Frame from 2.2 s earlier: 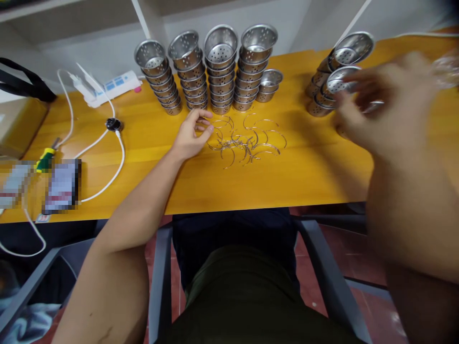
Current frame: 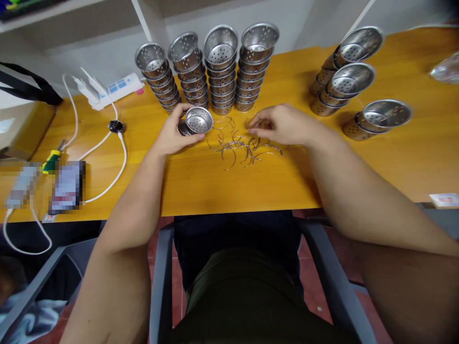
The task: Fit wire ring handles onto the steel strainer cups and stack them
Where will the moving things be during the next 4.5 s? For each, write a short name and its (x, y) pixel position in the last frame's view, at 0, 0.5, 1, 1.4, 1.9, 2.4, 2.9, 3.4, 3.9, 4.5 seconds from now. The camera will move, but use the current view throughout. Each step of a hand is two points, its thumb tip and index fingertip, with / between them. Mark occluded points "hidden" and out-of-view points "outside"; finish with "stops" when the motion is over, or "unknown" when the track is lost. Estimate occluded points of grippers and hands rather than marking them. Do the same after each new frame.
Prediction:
perforated steel strainer cup: (198, 121) (193, 123) (194, 119) (201, 116) (202, 116) (201, 122) (214, 135) (210, 130) (214, 130) (222, 133)
curved wire ring handle: hidden hidden hidden hidden (245, 142) (252, 117) (243, 114) (236, 124) (240, 113) (230, 123)
left hand: (205, 142)/(194, 111) (198, 143)/(190, 113) (203, 139)/(189, 109) (212, 135)/(194, 104) (206, 146)/(198, 103) (214, 147)/(202, 108) (223, 161)/(225, 126) (225, 152)/(217, 119) (225, 156)/(213, 117) (233, 163)/(220, 123)
right hand: (251, 132)/(248, 132) (249, 143)/(248, 147) (249, 141)/(248, 144) (244, 144)/(244, 147) (249, 146)/(248, 141) (247, 115)/(260, 113) (237, 108)/(252, 113) (229, 128)/(242, 124) (232, 114)/(243, 118) (224, 129)/(226, 121)

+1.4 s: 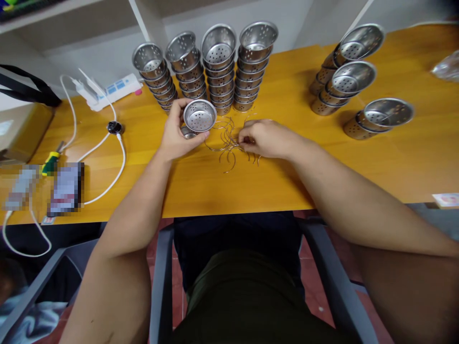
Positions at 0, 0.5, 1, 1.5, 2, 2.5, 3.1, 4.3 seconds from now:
perforated steel strainer cup: (199, 117) (200, 117) (200, 122) (213, 136) (209, 130) (213, 130) (222, 133) (218, 133)
curved wire ring handle: hidden (245, 142) (252, 117) (242, 114) (235, 124) (239, 113) (229, 123) (227, 133)
left hand: (211, 136)/(193, 105) (205, 147)/(197, 103) (213, 148)/(201, 108) (222, 161)/(224, 127) (224, 153)/(216, 119) (224, 156)/(212, 117) (232, 163)/(219, 123) (229, 148)/(222, 124)
right hand: (243, 144)/(244, 147) (249, 146)/(247, 141) (247, 115)/(259, 113) (236, 108)/(251, 113) (228, 128)/(241, 124) (231, 114)/(242, 118) (223, 130)/(225, 121) (227, 152)/(232, 139)

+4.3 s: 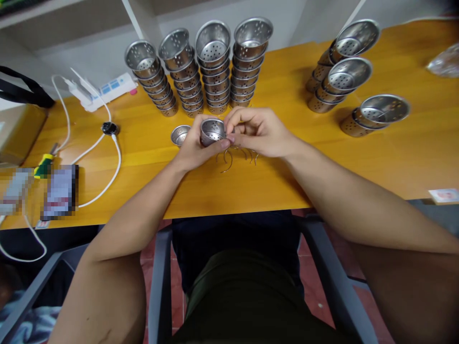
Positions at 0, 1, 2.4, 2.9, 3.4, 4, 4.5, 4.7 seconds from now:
perforated steel strainer cup: (213, 133) (217, 140) hidden (399, 99) (393, 99) stops
perforated steel strainer cup: (180, 136) (180, 136) (180, 136) (180, 136) (183, 133) (197, 126) (198, 119) (201, 120)
curved wire ring handle: (222, 133) (214, 146) hidden hidden hidden hidden hidden hidden
curved wire ring handle: hidden hidden hidden hidden hidden (243, 139) (244, 137) (243, 125)
left hand: (226, 148)/(218, 124) (227, 161)/(220, 128) (210, 130)/(196, 101) (204, 124)/(192, 102) (202, 141)/(182, 109) (212, 145)/(197, 111) (212, 147)/(197, 108) (212, 152)/(198, 110)
right hand: (223, 152)/(229, 138) (222, 161)/(232, 152) unknown

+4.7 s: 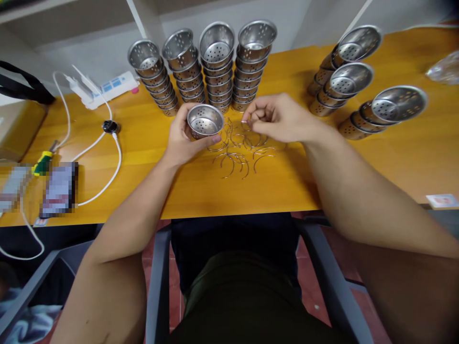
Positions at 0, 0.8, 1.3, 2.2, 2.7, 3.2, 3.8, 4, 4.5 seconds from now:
perforated steel strainer cup: (204, 121) (216, 127) (217, 128) (217, 128) (220, 135) (220, 135) (213, 131) stops
curved wire ring handle: (245, 126) (228, 115) (231, 115) (228, 117) (222, 125) (221, 125) (213, 132) stops
left hand: (213, 153)/(200, 110) (229, 155)/(215, 110) (231, 159)/(216, 108) (230, 157)/(215, 111) (233, 161)/(222, 118) (229, 154)/(223, 122) (229, 152)/(217, 117) (227, 150)/(217, 117) (223, 150)/(215, 116)
right hand: (248, 132)/(244, 125) (216, 120)/(219, 115) (218, 120)/(222, 111) (217, 123)/(220, 119) (217, 123)/(221, 127) (214, 119)/(223, 126) (215, 147)/(222, 136) (215, 145)/(221, 137) (215, 143)/(221, 126)

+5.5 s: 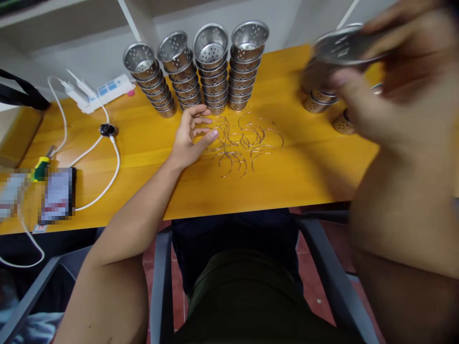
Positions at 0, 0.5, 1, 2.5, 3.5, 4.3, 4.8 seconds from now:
perforated steel strainer cup: hidden hidden hidden hidden (224, 91) (187, 119) (178, 125)
perforated steel strainer cup: hidden hidden hidden hidden (235, 77) (225, 108) (218, 117)
perforated steel strainer cup: (250, 38) (250, 38) (250, 38) (250, 38) (246, 59) (236, 97) (229, 107)
left hand: (216, 139)/(206, 111) (214, 136)/(209, 116) (217, 136)/(211, 120) (192, 116)/(189, 111) (218, 133)/(197, 102) unknown

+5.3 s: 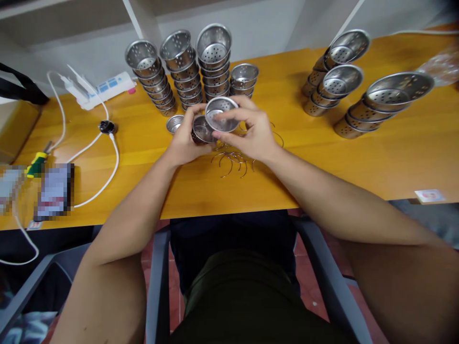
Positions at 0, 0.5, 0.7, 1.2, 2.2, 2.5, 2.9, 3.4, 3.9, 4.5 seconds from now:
perforated steel strainer cup: (203, 129) (194, 127) (194, 138) (163, 140) (159, 140) stops
perforated steel strainer cup: (222, 115) (234, 108) (233, 109) (229, 114) (205, 118) (198, 119) (201, 122) (200, 121) (208, 127) (215, 131)
curved wire ring handle: hidden hidden hidden hidden hidden hidden (225, 146) (224, 127) (222, 118) (220, 124)
left hand: (223, 149)/(208, 114) (213, 145)/(199, 108) (208, 156)/(204, 125) (171, 149)/(166, 124) unknown
right hand: (206, 142)/(213, 117) (219, 133)/(231, 74) (217, 137)/(223, 78) (216, 136)/(226, 77) (227, 128)/(227, 124) (223, 142)/(221, 142) (230, 143)/(226, 144) (226, 129)/(221, 124) (219, 113)/(221, 119) (216, 124)/(220, 125)

